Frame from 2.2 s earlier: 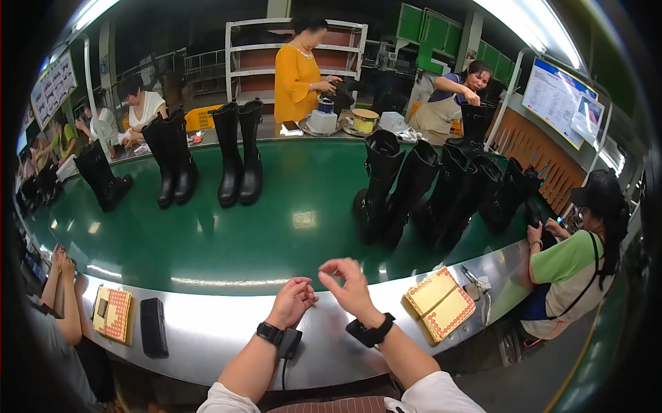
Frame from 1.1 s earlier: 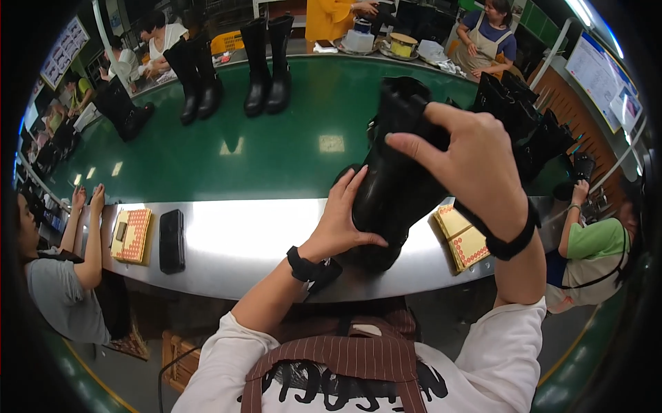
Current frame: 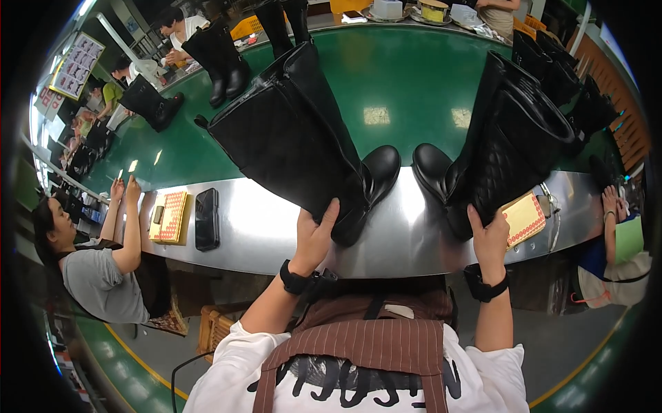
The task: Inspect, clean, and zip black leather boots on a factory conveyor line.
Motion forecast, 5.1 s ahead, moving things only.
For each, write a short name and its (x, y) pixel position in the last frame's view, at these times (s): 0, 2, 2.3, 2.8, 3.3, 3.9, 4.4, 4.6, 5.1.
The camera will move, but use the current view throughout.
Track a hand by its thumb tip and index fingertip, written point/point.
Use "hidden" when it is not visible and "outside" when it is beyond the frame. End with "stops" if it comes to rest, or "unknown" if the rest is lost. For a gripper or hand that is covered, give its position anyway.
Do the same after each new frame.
black quilted leather boot (left foot): (305, 153) (283, 166) (286, 153) (308, 152) (308, 203) (302, 160) (303, 160) (301, 157) (286, 159)
left hand: (336, 204)/(332, 189) (313, 201)/(314, 192) (330, 211)/(327, 202) (313, 189)/(282, 137) (256, 337)/(278, 324) (319, 208)/(295, 183) (349, 240)/(343, 222) (347, 237)/(341, 220) (349, 239)/(339, 217)
right hand: (471, 208)/(481, 201) (408, 205)/(414, 199) (376, 198)/(382, 162) (356, 149)/(352, 142) (372, 128)/(381, 172) (369, 204)/(373, 186) (356, 222)/(362, 237) (355, 206)/(355, 226) (327, 160)/(329, 199)

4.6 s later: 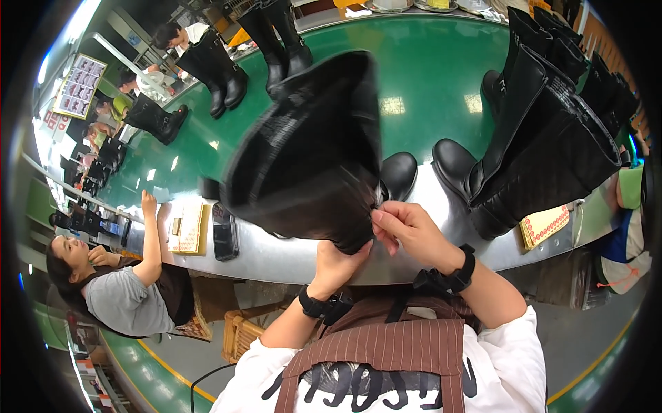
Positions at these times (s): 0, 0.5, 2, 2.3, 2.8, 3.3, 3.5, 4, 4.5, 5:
black quilted leather boot (left foot): (316, 165) (289, 175) (292, 178) (275, 177) (268, 174) stops
black quilted leather boot (right foot): (530, 157) (530, 157) (530, 157) (530, 157) (519, 171) (528, 162) (529, 155) (529, 145) (522, 143) (503, 141)
left hand: (369, 243)/(363, 226) (372, 245)/(360, 222) (347, 225)/(335, 212) (331, 233)/(300, 217) (428, 229)/(411, 183) (518, 174)/(491, 109) (518, 161)/(489, 109) (510, 151)/(496, 110) (495, 137)/(496, 130) (484, 127)/(485, 122)
right hand: (376, 213)/(376, 234) (341, 178)/(346, 218) (392, 217)/(406, 220) (582, 188)/(613, 154) (550, 272)/(582, 245) (624, 280)/(597, 228) (610, 240)/(601, 201) (610, 168)/(604, 163) (596, 155)/(590, 129) (538, 196)/(516, 175)

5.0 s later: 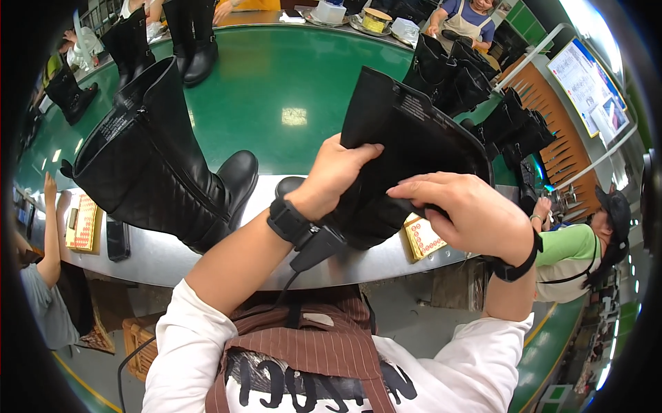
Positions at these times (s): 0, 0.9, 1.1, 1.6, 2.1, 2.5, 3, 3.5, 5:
black quilted leather boot (right foot): (398, 160) (388, 164) (381, 166) (374, 163) (381, 164) (383, 165) (391, 169) (381, 188) (391, 171)
small tan cleaning block: hidden hidden hidden hidden hidden (466, 217) (469, 210) (397, 127) (419, 170)
left hand: (380, 145)/(383, 141) (366, 151)/(378, 152) (359, 150)/(372, 151) (360, 153)/(370, 152) (377, 160)/(377, 146) (381, 155)/(376, 139) (385, 153)/(381, 142) (384, 156)/(383, 139) (379, 155)/(386, 152)
right hand: (428, 211)/(405, 191) (413, 170)/(415, 169) (407, 168)/(410, 164) (405, 170)/(408, 169) (416, 165)/(420, 160) (477, 188)/(481, 190) (466, 210)/(474, 207) (396, 132)/(411, 127) (413, 171)/(428, 172)

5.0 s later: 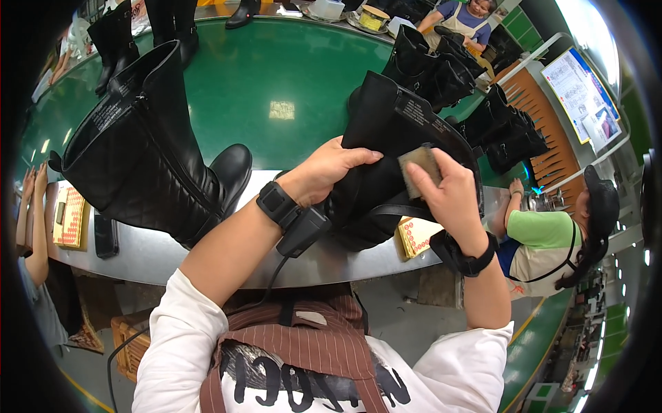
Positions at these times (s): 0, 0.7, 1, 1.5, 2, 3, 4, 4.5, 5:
black quilted leather boot (right foot): (388, 170) (386, 170) (388, 168) (380, 174) (381, 174) (399, 170) (413, 185) stops
small tan cleaning block: (418, 170) (418, 175) (419, 196) (404, 176) (419, 147) hidden hidden (455, 216) (455, 216)
left hand: (376, 154)/(382, 150) (375, 153)/(379, 147) (376, 152)/(380, 146) (376, 150)/(379, 154) (377, 150)/(377, 151) (356, 182)/(351, 122) (399, 140)/(408, 66) (391, 152)/(419, 88) (390, 154)/(424, 93)
right hand: (411, 171)/(424, 172) (407, 179)/(417, 178) (413, 180)/(423, 182) (401, 174)/(414, 178) (410, 149)/(415, 149) (465, 195)/(470, 196) (435, 125)/(436, 118) (435, 134)/(420, 120) (440, 138)/(427, 130)

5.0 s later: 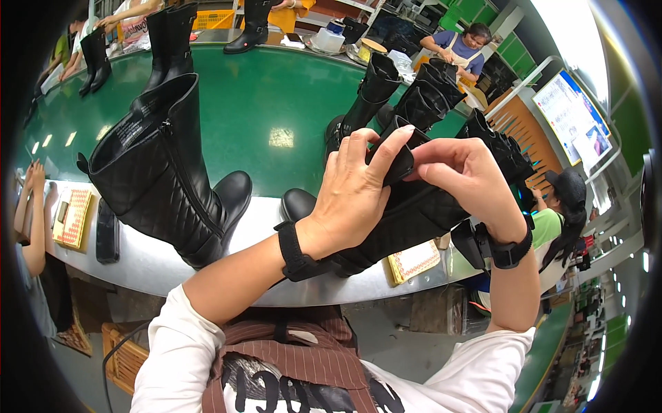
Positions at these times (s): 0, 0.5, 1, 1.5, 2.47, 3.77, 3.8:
black quilted leather boot (right foot): (401, 212) (395, 212) (392, 209) (394, 214) (391, 216) (389, 207) (388, 206)
left hand: (379, 185)/(409, 130) (392, 181)/(402, 124) (389, 169)/(391, 146) (394, 171)/(396, 154) (397, 171)/(391, 157) (379, 130)/(373, 119) (375, 127)/(368, 121)
right hand: (422, 170)/(412, 163) (417, 166)/(408, 164) (411, 165)/(410, 161) (421, 165)/(422, 158) (419, 166)/(418, 159) (475, 242)/(489, 233) (465, 246)/(479, 236)

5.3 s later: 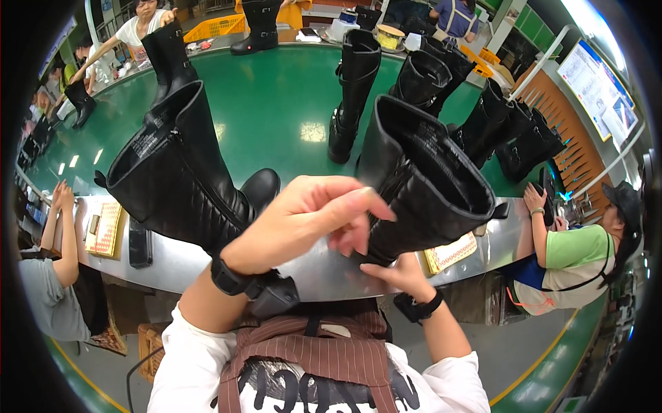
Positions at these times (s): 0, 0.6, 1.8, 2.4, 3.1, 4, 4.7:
black quilted leather boot (left foot): (188, 181) (188, 181) (188, 181) (188, 181) (188, 181) (246, 213) (243, 214)
black quilted leather boot (right foot): (414, 186) (392, 204) (220, 239) (322, 126) (392, 191) (401, 218) (399, 216)
left hand: (364, 191)/(377, 221) (319, 210)/(349, 214) (325, 243)/(365, 255) (281, 195)/(336, 201) (239, 256)/(223, 269) (290, 242)/(301, 220) (291, 255)/(299, 228)
right hand: (366, 266)/(374, 230) (382, 244)/(382, 223) (379, 173)/(381, 152) (372, 194)/(360, 185) (349, 252)/(357, 230) (382, 255)/(362, 235) (380, 260)/(359, 246)

